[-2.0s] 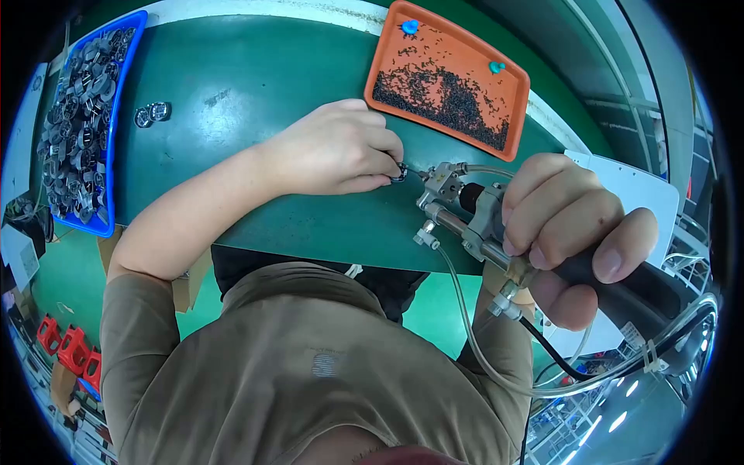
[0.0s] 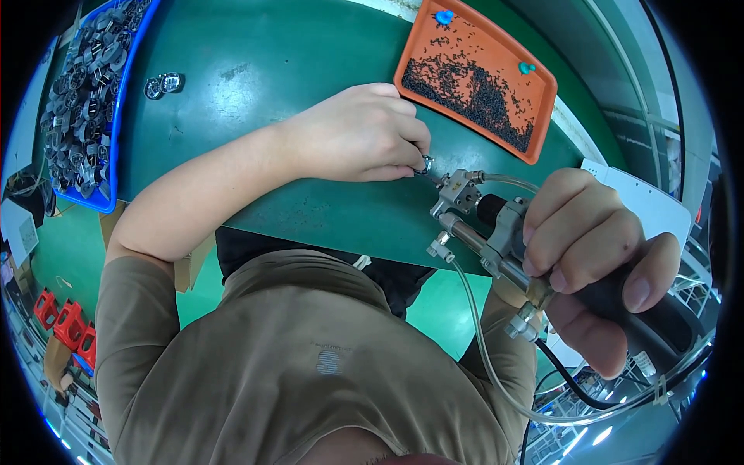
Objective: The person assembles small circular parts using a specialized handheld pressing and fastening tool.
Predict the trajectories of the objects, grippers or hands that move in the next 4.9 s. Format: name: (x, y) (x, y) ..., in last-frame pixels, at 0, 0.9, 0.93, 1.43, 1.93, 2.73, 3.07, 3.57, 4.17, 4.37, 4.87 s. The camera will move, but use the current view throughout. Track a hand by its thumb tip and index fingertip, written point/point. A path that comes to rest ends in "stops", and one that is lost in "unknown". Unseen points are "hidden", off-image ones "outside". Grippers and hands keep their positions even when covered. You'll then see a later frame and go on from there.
handheld pneumatic screwdriver: (523, 232) (521, 238) (520, 238) (526, 242) (532, 244) (614, 279) (614, 262) (594, 251) (545, 232) (531, 228) (525, 225)
small round black and silver part: (423, 164) (422, 165) (421, 165) (421, 167) (424, 162) (461, 182) (461, 182) (461, 182) (440, 151) stops
small round black and silver part: hidden hidden hidden hidden hidden outside outside (285, 53) stops
left hand: (404, 174)/(413, 165) (404, 172)/(414, 163) (404, 172)/(414, 163) (403, 177)/(412, 168) (404, 174)/(413, 167) outside outside (395, 175)/(405, 162) (399, 166)/(413, 158) (400, 167)/(415, 159) (406, 166)/(418, 159)
right hand: (587, 397)/(636, 301) (571, 414)/(618, 323) (573, 413)/(619, 322) (577, 420)/(621, 331) (582, 414)/(640, 331) (637, 375)/(673, 317) (641, 363)/(677, 305) (636, 370)/(687, 297) (599, 390)/(651, 307) (589, 390)/(641, 305) (576, 388)/(630, 306)

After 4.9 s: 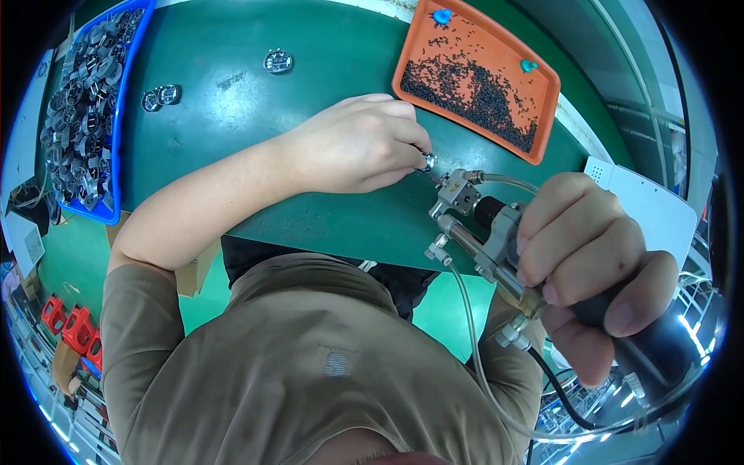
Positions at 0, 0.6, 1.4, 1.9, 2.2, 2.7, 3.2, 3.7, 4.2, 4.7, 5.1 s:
handheld pneumatic screwdriver: (517, 239) (586, 294) (575, 261) (563, 261) (564, 284) (587, 248) (656, 242) (667, 206) (655, 212) (636, 213) (656, 273)
small round black and silver part: (427, 162) hidden hidden hidden hidden hidden hidden hidden hidden outside outside
small round black and silver part: (278, 62) (278, 62) (330, 114) (364, 130) (383, 140) (413, 156) stops
left hand: (404, 171)/(415, 164) (152, 52)/(153, 44) (316, 132)/(325, 121) (424, 188)/(439, 172) (442, 198)/(455, 190) (405, 167)/(411, 156) (525, 184)/(536, 174) (543, 111)/(564, 105) (528, 97)/(549, 102) (496, 98)/(517, 104) (463, 51)/(477, 67)
right hand: (567, 400)/(621, 326) (631, 383)/(655, 337) (613, 399)/(664, 337) (610, 410)/(659, 343) (598, 426)/(649, 374) (652, 395)/(696, 317) unknown

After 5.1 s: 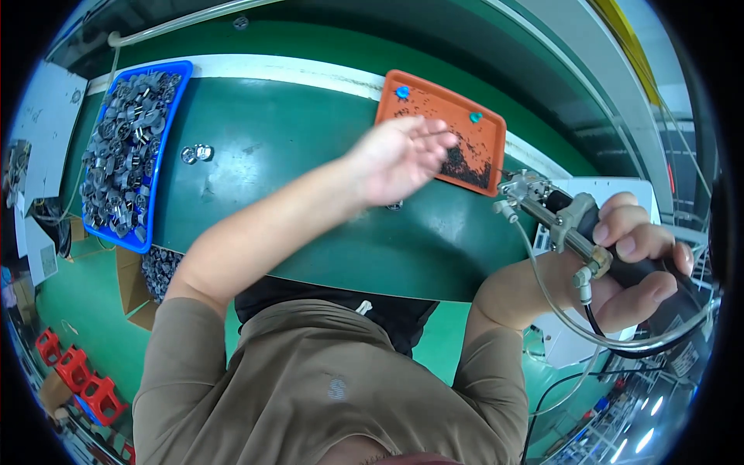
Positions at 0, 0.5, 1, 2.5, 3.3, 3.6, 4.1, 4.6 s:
handheld pneumatic screwdriver: (581, 223) (525, 212) (496, 220) (489, 227) (457, 224) (448, 224) (442, 235) (526, 241)
left hand: (423, 117)/(433, 127) (392, 218)/(394, 202) (382, 216)/(385, 207) (388, 216)/(386, 207) (386, 216)/(388, 208) (387, 217)/(387, 209) (381, 217)/(381, 207) (114, 106)/(112, 102)
right hand: (661, 312)/(686, 245) (608, 291)/(624, 189) (600, 306)/(598, 215) (574, 296)/(577, 229) (547, 296)/(540, 229) (531, 306)/(523, 235) (470, 290)/(500, 239) (581, 301)/(593, 255)

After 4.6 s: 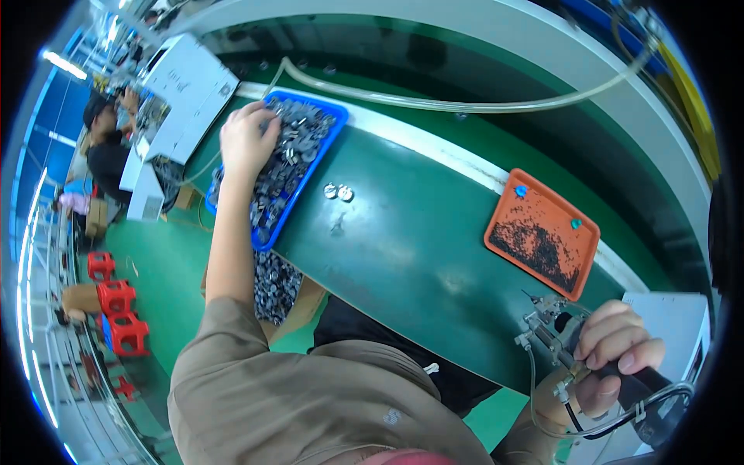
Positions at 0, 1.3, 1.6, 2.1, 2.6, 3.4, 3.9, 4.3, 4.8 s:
handheld pneumatic screwdriver: (580, 339) (543, 313) (538, 306) (534, 308) (530, 308) (548, 324) (526, 317) stops
left hand: (280, 117)/(278, 112) (476, 301)/(477, 293) (478, 302)/(480, 294) stops
right hand: (604, 393)/(627, 361) (577, 385)/(594, 330) (571, 378)/(585, 325) (566, 380)/(581, 329) (556, 377)/(575, 330) (586, 394)/(600, 344) (557, 394)/(573, 338) (551, 396)/(568, 341) (546, 399)/(566, 342)

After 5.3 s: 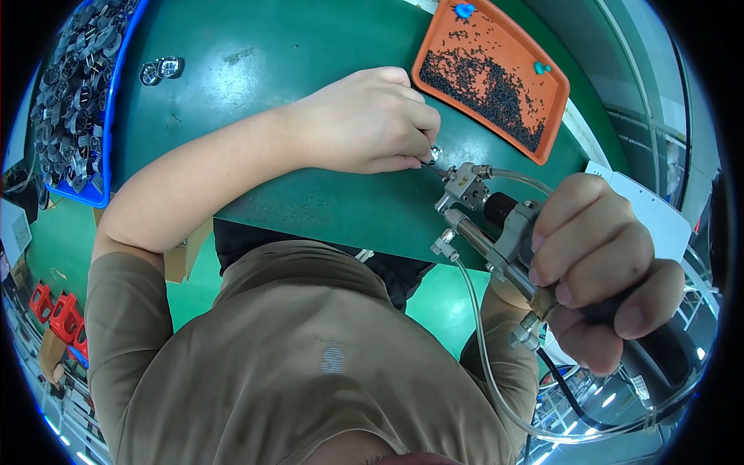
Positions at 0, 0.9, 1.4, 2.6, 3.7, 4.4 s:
handheld pneumatic screwdriver: (528, 236) (579, 295) (584, 294) (552, 236) (545, 228) (565, 246)
small round black and silver part: (170, 67) (170, 67) (260, 76) (428, 161) stops
left hand: (411, 165)/(418, 157) (126, 61)/(118, 41) (252, 96)/(258, 67) (405, 170)/(411, 163) stops
right hand: (576, 393)/(622, 331) (598, 406)/(659, 337) (592, 414)/(655, 349) (597, 378)/(641, 316) (579, 388)/(634, 321) (590, 411)/(647, 339)

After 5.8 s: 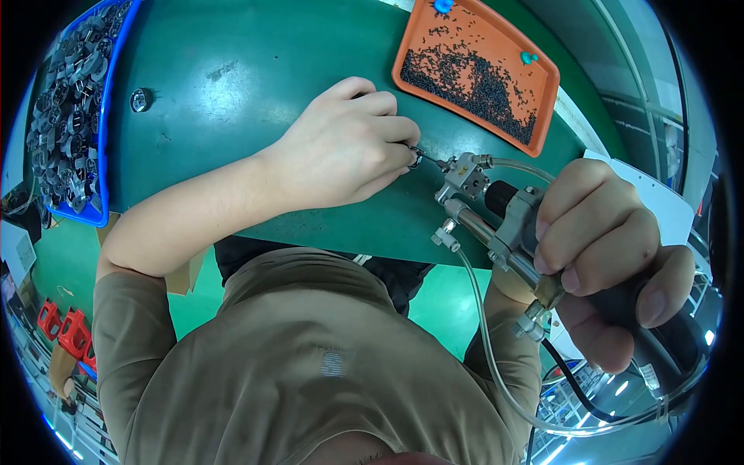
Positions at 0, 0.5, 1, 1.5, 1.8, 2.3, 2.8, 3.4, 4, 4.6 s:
handheld pneumatic screwdriver: (530, 227) (530, 227) (532, 216) (609, 298) (628, 295) (613, 257) (553, 250) (527, 236) (520, 226) (604, 312)
small round black and silver part: hidden (415, 157) (415, 158) (432, 159) (486, 183) (486, 183) (436, 166) (424, 157) (421, 150) (336, 99)
small round black and silver part: hidden hidden hidden hidden hidden outside (321, 69) (321, 69) (321, 69) hidden
right hand: (587, 392)/(642, 321) (578, 405)/(629, 323) (601, 377)/(643, 301) unknown

